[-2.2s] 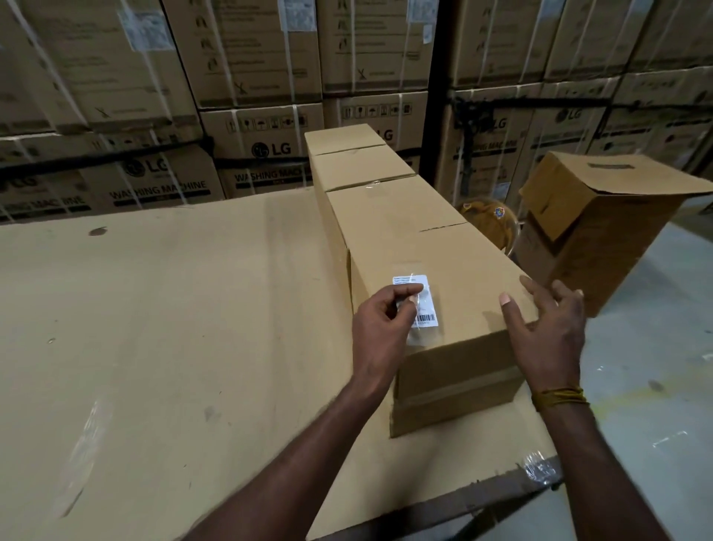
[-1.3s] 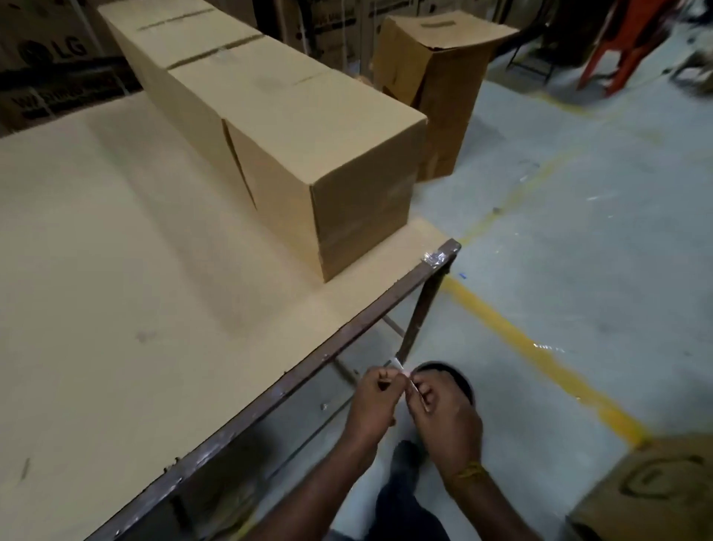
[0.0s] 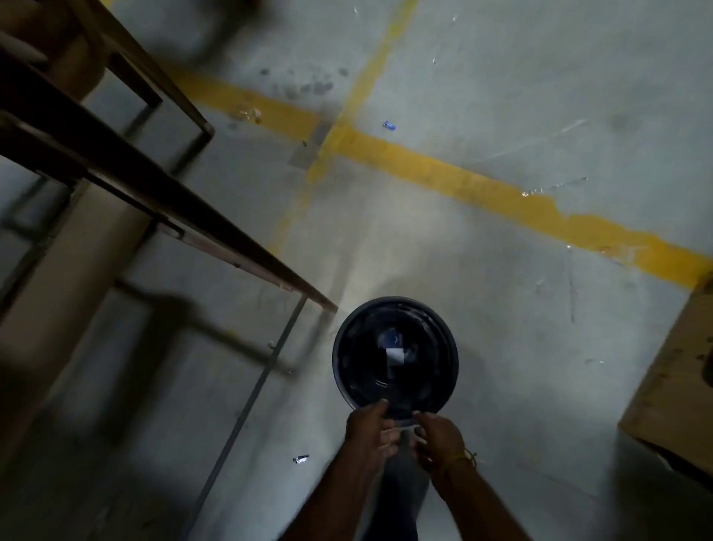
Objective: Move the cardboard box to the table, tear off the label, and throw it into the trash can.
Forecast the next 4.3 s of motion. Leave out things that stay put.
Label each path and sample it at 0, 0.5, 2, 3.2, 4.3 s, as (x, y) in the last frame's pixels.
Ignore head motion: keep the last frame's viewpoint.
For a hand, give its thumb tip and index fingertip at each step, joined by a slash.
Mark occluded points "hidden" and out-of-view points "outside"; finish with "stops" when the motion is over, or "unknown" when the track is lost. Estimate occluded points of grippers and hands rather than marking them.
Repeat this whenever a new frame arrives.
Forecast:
white barcode label with clear tape: (403, 426) (373, 402) hidden hidden hidden
left hand: (385, 406)/(392, 414) (317, 509)/(327, 502) unknown
right hand: (415, 418)/(413, 433) (350, 499)/(352, 499) unknown

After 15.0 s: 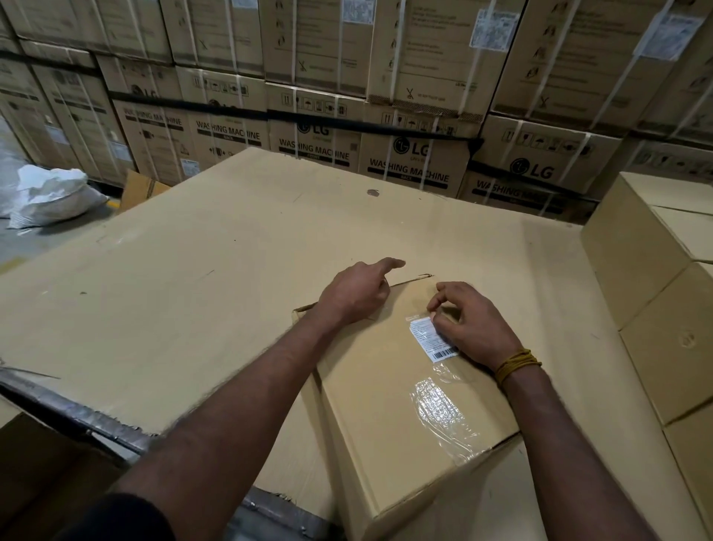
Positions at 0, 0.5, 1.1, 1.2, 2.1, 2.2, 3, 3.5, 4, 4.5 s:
white barcode label with clear tape: (432, 339) (431, 340) (430, 341) (429, 340) (433, 338) (433, 338) (439, 334) (451, 331) (451, 327) (379, 301)
left hand: (379, 280)/(400, 260) (379, 280)/(399, 260) (379, 279)/(400, 260) (379, 279)/(399, 260) (377, 280)/(398, 260) (377, 280)/(398, 260) (404, 275)/(406, 268) (434, 319)/(420, 290) (441, 330)/(430, 300) (361, 299)/(371, 266)
right hand: (438, 321)/(430, 311) (432, 323)/(425, 312) (422, 328)/(415, 315) (423, 328)/(416, 311) (440, 314)/(430, 300) (439, 315)/(429, 306) (437, 314)/(434, 288) (445, 309)/(451, 257) (448, 300)/(457, 255) (429, 358)/(429, 317)

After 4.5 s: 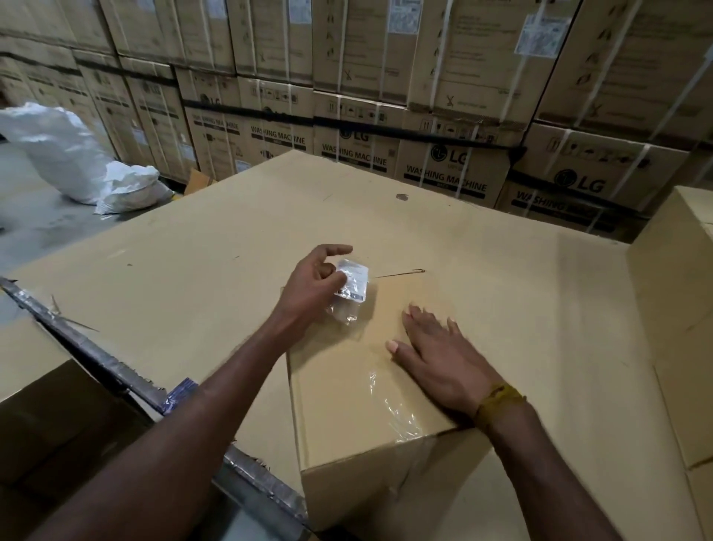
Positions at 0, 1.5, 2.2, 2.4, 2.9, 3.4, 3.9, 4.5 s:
left hand: (338, 280)/(352, 250) (344, 285)/(361, 267) (346, 290)/(367, 285) stops
right hand: (393, 341)/(406, 305) (359, 337)/(378, 298) (363, 379)/(382, 324) (370, 389)/(384, 331) (377, 401)/(388, 338) (375, 401)/(389, 337) (376, 398)/(391, 336) (378, 406)/(393, 342)

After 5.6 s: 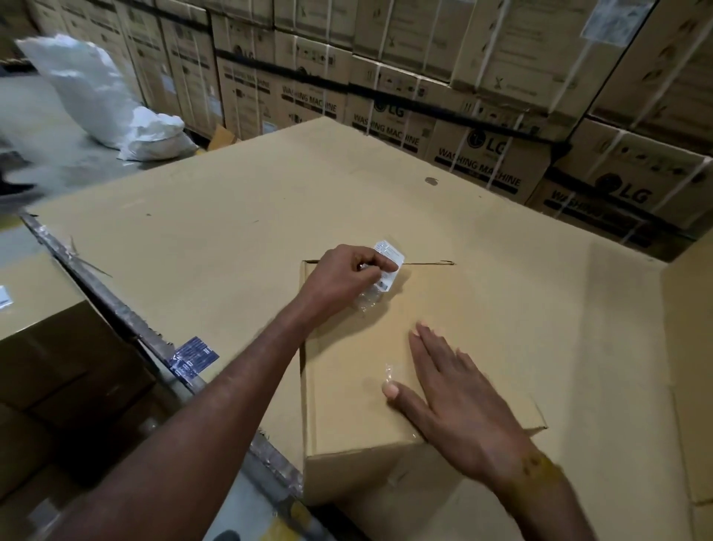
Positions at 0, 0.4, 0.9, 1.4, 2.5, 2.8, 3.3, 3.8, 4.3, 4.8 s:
small taped cardboard box: (408, 379) (408, 379) (408, 379) (408, 379) (377, 374) (372, 371) (437, 375) (589, 352) (659, 293) (664, 247)
white barcode label with clear tape: (387, 265) (385, 265) (385, 267) (385, 269) (385, 266) (376, 338) (438, 351) (578, 301) (636, 257) (658, 216)
left hand: (370, 271)/(393, 269) (374, 270)/(394, 268) (369, 272)/(392, 270) (369, 272)/(391, 271) (370, 273)/(396, 271) (364, 352)/(392, 346) (426, 363)/(451, 366) (566, 312)/(585, 310) (635, 265)/(642, 259) (657, 220)/(663, 217)
right hand: (390, 382)/(411, 322) (379, 329)/(403, 289) (388, 349)/(409, 302) (397, 365)/(405, 310) (448, 337)/(470, 312) (474, 383)/(504, 359) (477, 442)/(534, 412) (627, 384)/(643, 370) (677, 299)/(699, 292) (687, 247)/(704, 243)

